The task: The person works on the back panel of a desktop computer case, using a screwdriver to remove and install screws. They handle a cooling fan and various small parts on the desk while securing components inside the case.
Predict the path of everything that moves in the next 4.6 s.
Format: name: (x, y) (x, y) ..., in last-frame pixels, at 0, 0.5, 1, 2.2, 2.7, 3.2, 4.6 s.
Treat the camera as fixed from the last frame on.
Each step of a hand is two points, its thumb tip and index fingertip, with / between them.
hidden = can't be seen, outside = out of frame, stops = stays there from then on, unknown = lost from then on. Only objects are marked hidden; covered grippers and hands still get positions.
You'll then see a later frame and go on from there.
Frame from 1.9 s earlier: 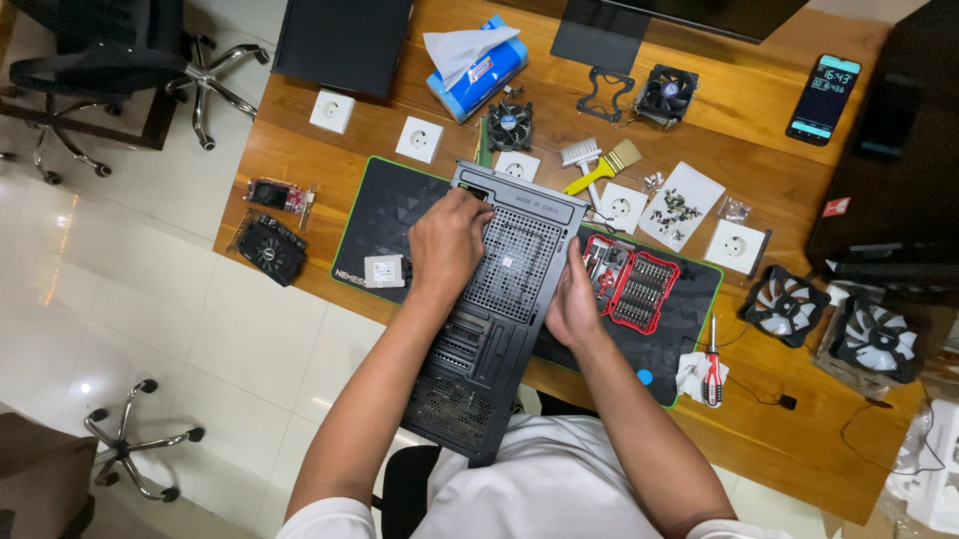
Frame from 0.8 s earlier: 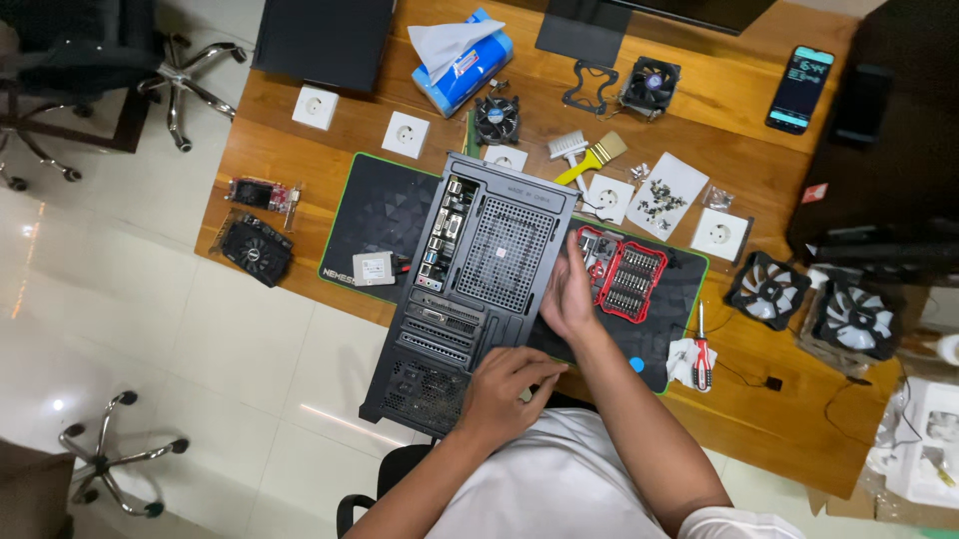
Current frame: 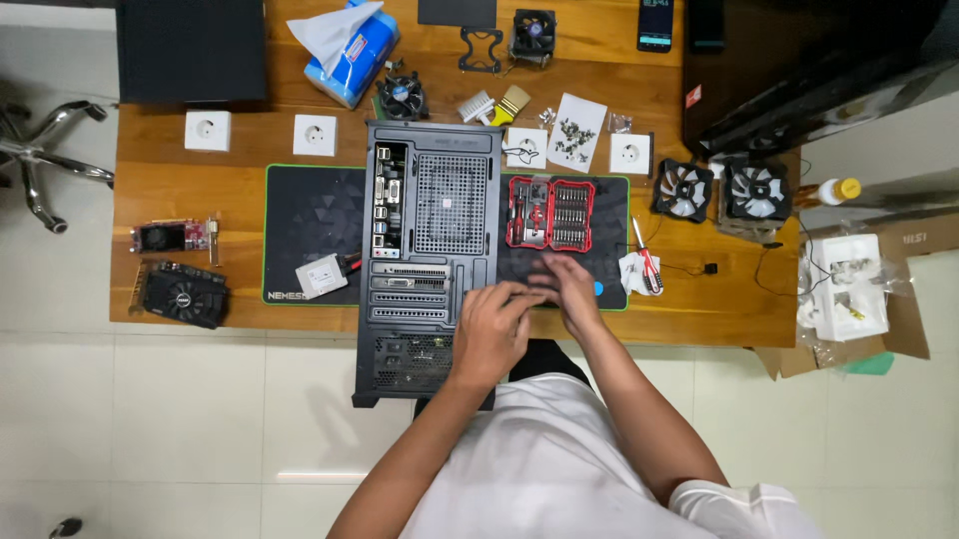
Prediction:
black desktop computer case: (430, 269) (443, 256) (443, 239) (449, 236) (448, 236) (455, 234) (444, 257)
left hand: (524, 310)/(539, 304) (537, 299)/(552, 290) (534, 283)/(546, 275) (540, 281)/(553, 273) (541, 280)/(554, 275) (542, 277)/(557, 276) (553, 295)/(562, 295)
right hand: (547, 259)/(544, 255) (605, 222)/(605, 222) (614, 210)/(607, 210) (583, 224)/(590, 219) (574, 236)/(579, 225) (582, 228)/(588, 217) (533, 201)/(535, 201)

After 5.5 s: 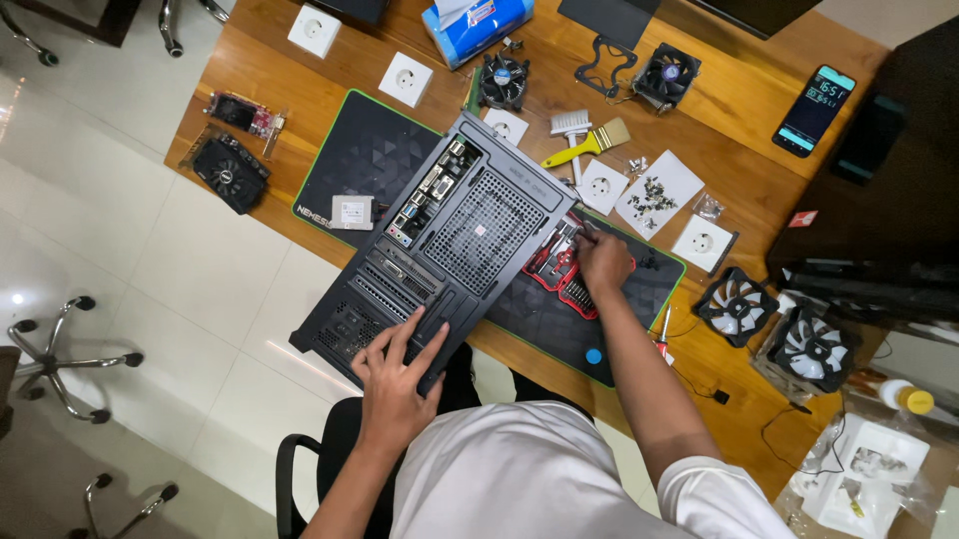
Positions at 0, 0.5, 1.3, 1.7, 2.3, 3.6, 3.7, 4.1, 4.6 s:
left hand: (434, 377)/(447, 328) (446, 371)/(454, 318) (517, 293)/(514, 280) (520, 292)/(514, 281) (520, 301)/(523, 283) (527, 308)/(521, 297) (526, 308)/(518, 296) (528, 309)/(524, 293) (526, 307)/(517, 291)
right hand: (579, 236)/(583, 234) (578, 242)/(581, 234) (586, 235)/(590, 232) (590, 246)/(593, 243) (519, 299)/(527, 292) (483, 300)/(490, 296) stops

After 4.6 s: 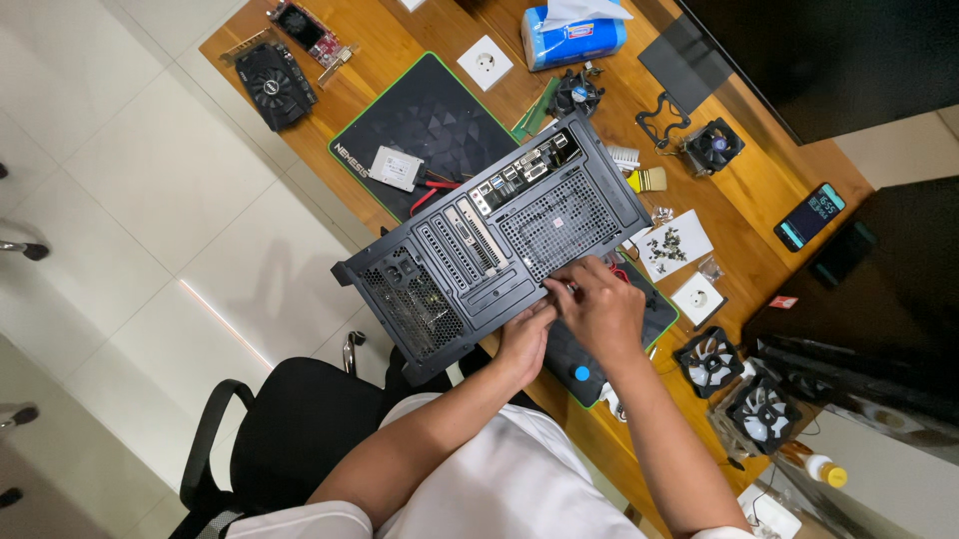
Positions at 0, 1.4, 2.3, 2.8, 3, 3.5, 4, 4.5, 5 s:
red and black handled screwdriver: hidden (667, 385) (673, 407) (708, 427) (706, 399) (621, 195) (619, 168) (605, 152) hidden
left hand: (570, 305)/(568, 287) (563, 337)/(565, 302) (594, 392)/(616, 384) (545, 361)/(563, 362) (520, 330)/(542, 324) (531, 193)/(552, 169) (541, 186)/(565, 161) (540, 185)/(567, 159) (570, 155)/(584, 134)
right hand: (546, 284)/(553, 282) (643, 401)/(641, 400) (647, 407)/(657, 406) (691, 420)/(700, 424) (688, 397)/(702, 388) (627, 221)/(635, 203) (629, 197)/(629, 184) (632, 159)/(633, 162) (592, 116)/(587, 128)

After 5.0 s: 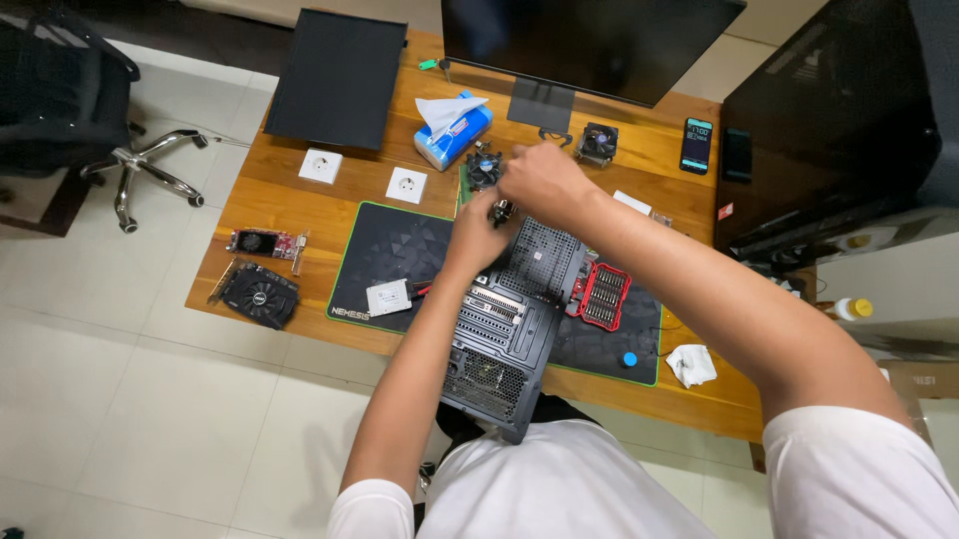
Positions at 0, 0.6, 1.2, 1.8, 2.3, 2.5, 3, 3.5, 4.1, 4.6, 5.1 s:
left hand: (521, 217)/(521, 199) (529, 214)/(526, 204) (533, 214)/(532, 207) (533, 211)/(527, 211) (543, 212)/(536, 212) (537, 207)/(536, 209) (543, 212)/(549, 202) (515, 253)/(514, 238) (510, 246)/(513, 226) stops
right hand: (521, 186)/(523, 195) (532, 212)/(529, 203) (536, 206)/(537, 195) (529, 199)/(548, 192) (531, 201)/(555, 195) (541, 194)/(553, 193) (548, 187)/(574, 187) (541, 198)/(554, 206) (543, 196)/(560, 205) (548, 196)/(551, 199) (543, 200)/(554, 200)

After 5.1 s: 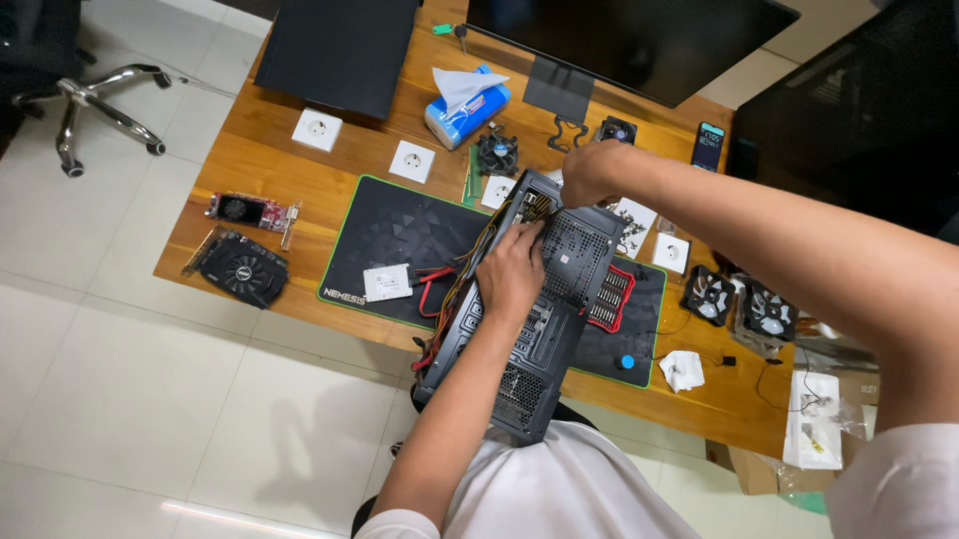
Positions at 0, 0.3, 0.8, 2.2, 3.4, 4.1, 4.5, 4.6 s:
right hand: (573, 200)/(585, 201) (576, 199)/(587, 206) (578, 206)/(586, 202) (580, 217)/(585, 204) (576, 201)/(585, 204) (574, 193)/(585, 198) (592, 200)/(590, 198) (595, 208)/(602, 213)

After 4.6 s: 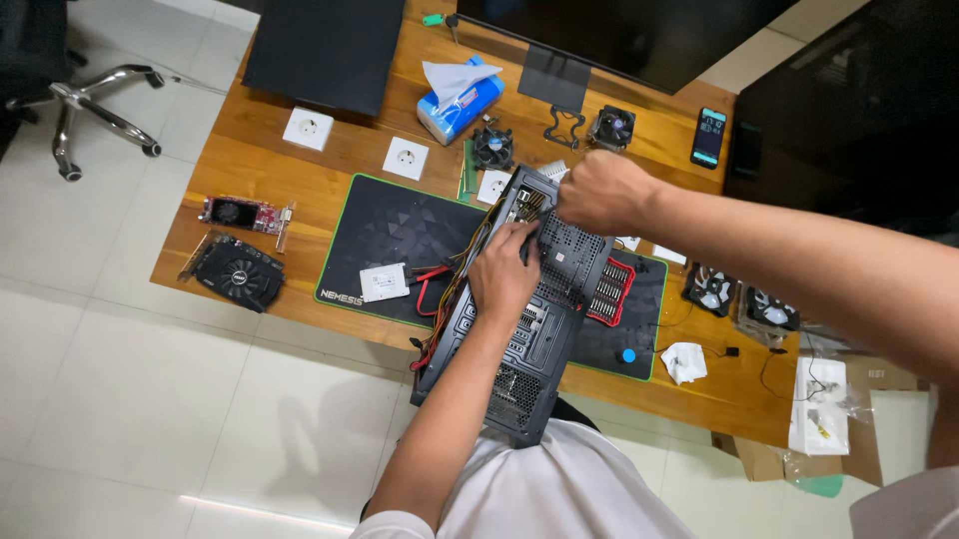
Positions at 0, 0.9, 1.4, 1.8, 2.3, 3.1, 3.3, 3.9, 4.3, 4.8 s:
red and black handled screwdriver: hidden hidden hidden hidden hidden hidden hidden (576, 206) (654, 299) (634, 301)
left hand: (530, 244)/(538, 225) (533, 242)/(539, 224) (534, 242)/(539, 224) (533, 244)/(539, 224) (534, 243)/(539, 224) (536, 242)/(541, 223) (533, 241)/(539, 222) (536, 243)/(541, 226) (560, 259)/(576, 252) (577, 304)/(584, 298)
right hand: (589, 205)/(597, 209) (578, 198)/(592, 205) (567, 192)/(574, 197) (570, 206)/(582, 210) (575, 195)/(577, 196) (578, 202)/(585, 208) (578, 201)/(587, 213) (582, 212)/(583, 207) (667, 308)/(655, 291) (647, 314)/(641, 298)

